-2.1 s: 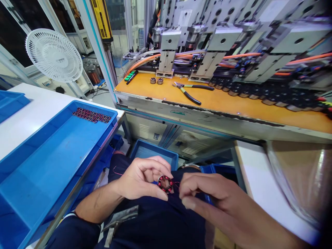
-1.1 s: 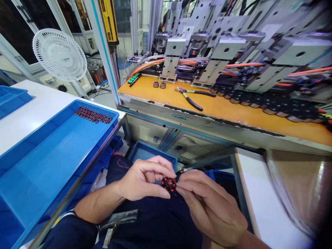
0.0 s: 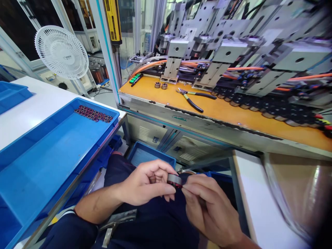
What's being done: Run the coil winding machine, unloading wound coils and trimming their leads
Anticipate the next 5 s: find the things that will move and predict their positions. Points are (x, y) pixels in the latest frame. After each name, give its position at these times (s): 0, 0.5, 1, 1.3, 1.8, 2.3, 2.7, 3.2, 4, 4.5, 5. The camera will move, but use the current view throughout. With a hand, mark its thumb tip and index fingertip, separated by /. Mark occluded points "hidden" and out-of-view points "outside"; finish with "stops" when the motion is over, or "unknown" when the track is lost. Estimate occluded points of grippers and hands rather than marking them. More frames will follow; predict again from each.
red-wire wound stator coil: (174, 181) (173, 177) (173, 188) (174, 174) (177, 176) (175, 170) (174, 170) (176, 170) (161, 168) (156, 163) (145, 153)
green and black cutting pliers: (189, 97) (189, 97) (189, 97) (189, 97) (189, 97) (189, 97) (189, 97) (189, 97) (189, 97) (189, 97) (190, 105)
left hand: (175, 191)/(176, 178) (177, 193)/(171, 168) (166, 183)/(176, 178) (173, 191)/(172, 173) (175, 183)/(176, 175) (177, 185)/(174, 166) (176, 185)/(174, 169) (180, 188)/(178, 159) (168, 178)/(175, 170) (160, 177)/(168, 174) (146, 159)/(149, 155)
right hand: (189, 187)/(185, 189) (180, 178)/(177, 181) (188, 187)/(183, 191) (192, 182)/(188, 182) (193, 183)/(190, 185) (188, 176)/(188, 185) (176, 178)/(170, 174) (177, 175)/(181, 176) (218, 176)/(213, 172) (184, 135)/(185, 139) (187, 116)/(191, 108)

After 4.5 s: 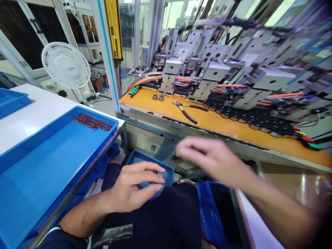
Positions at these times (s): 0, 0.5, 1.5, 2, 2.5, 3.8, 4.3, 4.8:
red-wire wound stator coil: (155, 173) (144, 163) (153, 167) (154, 170) (155, 173) (142, 172) (82, 151) (97, 132)
green and black cutting pliers: (184, 109) (185, 117) (170, 195) (177, 198) (172, 202) (179, 169) (182, 127) (183, 107)
left hand: (159, 186)/(166, 184) (145, 169)/(148, 165) (154, 174)/(159, 169) (154, 180)/(152, 167) (152, 179)/(158, 172) (145, 179)/(145, 164) (85, 150)/(85, 147) (101, 129)/(99, 128)
right hand: (180, 146)/(181, 149) (182, 127)/(185, 119) (171, 214)/(165, 185) (182, 222)/(175, 190) (183, 232)/(171, 194) (181, 177)/(171, 157) unknown

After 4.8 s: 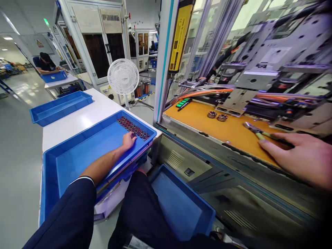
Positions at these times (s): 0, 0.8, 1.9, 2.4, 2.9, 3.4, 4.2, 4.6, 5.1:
copper-wire wound stator coil: (212, 115) (212, 115) (220, 242) (218, 243) outside outside outside outside outside
green and black cutting pliers: (262, 136) (270, 141) stops
left hand: (137, 136)/(136, 133) (217, 121)/(212, 102) outside/(217, 206) outside/(219, 209) outside outside outside outside outside
right hand: (261, 141)/(270, 137) (309, 137)/(326, 128) outside outside outside outside outside outside outside

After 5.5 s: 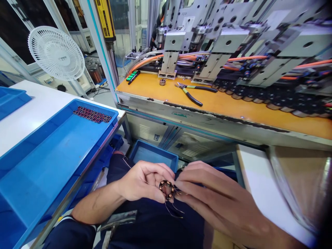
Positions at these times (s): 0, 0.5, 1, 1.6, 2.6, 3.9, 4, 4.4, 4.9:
copper-wire wound stator coil: (167, 190) (169, 184) (171, 176) (171, 179) (172, 188) (179, 177) (178, 168) (177, 168) (174, 167)
left hand: (165, 205)/(172, 183) (171, 203)/(174, 177) (168, 200)/(166, 181) (173, 191)/(172, 175) (168, 180)/(176, 185) (174, 173)/(177, 172) (176, 178)/(173, 164) (178, 181)/(174, 162) (174, 179)/(171, 165)
right hand: (184, 194)/(176, 190) (181, 185)/(176, 186) (185, 178)/(180, 181) (185, 183)/(181, 185) (185, 183)/(180, 189) (194, 178)/(191, 180) (195, 175)/(192, 179) (192, 171)/(191, 179) (176, 175)/(168, 166)

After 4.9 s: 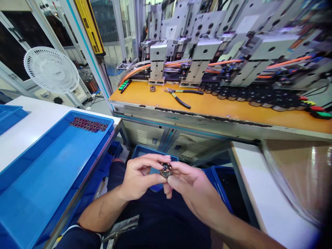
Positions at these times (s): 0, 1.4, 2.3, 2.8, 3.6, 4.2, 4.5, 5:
copper-wire wound stator coil: (165, 170) (155, 171) (140, 158) (147, 157) (147, 160) (149, 163) (149, 167) (146, 168)
green and black cutting pliers: (176, 95) (176, 95) (176, 97) (178, 185) (168, 185) (172, 183) (179, 189) (172, 192)
left hand: (166, 183)/(162, 169) (160, 179)/(166, 170) (140, 163)/(143, 159) (148, 164)/(150, 160) (149, 166)/(152, 161) (153, 173)/(151, 168) (151, 175)/(148, 159) (147, 175)/(145, 159)
right hand: (168, 178)/(161, 170) (191, 186)/(183, 175) (171, 103)/(176, 103) (180, 206)/(173, 177) (171, 202)/(160, 176) (176, 200)/(166, 174) (186, 213)/(174, 181) (183, 223)/(167, 187)

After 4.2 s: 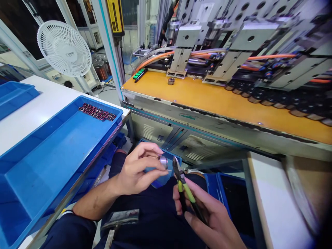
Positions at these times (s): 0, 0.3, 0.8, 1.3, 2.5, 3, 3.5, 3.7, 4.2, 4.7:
copper-wire wound stator coil: (162, 163) (162, 167) (159, 168) (158, 168) (127, 170) (95, 128) hidden hidden hidden hidden
copper-wire wound stator coil: (171, 81) (171, 81) (171, 81) (171, 81) (171, 81) (171, 81) (171, 81) (171, 81) (171, 81) (161, 120)
green and black cutting pliers: (184, 187) (190, 195) (181, 196) (179, 196) hidden hidden (203, 87) (203, 87) (207, 87) (204, 91)
left hand: (165, 174)/(165, 170) (162, 175)/(164, 160) (158, 175)/(161, 160) (157, 176)/(157, 156) (129, 177)/(131, 164) (99, 124)/(98, 124) unknown
right hand: (185, 206)/(177, 177) (195, 221)/(188, 186) (191, 231)/(179, 192) (189, 232)/(176, 189) unknown

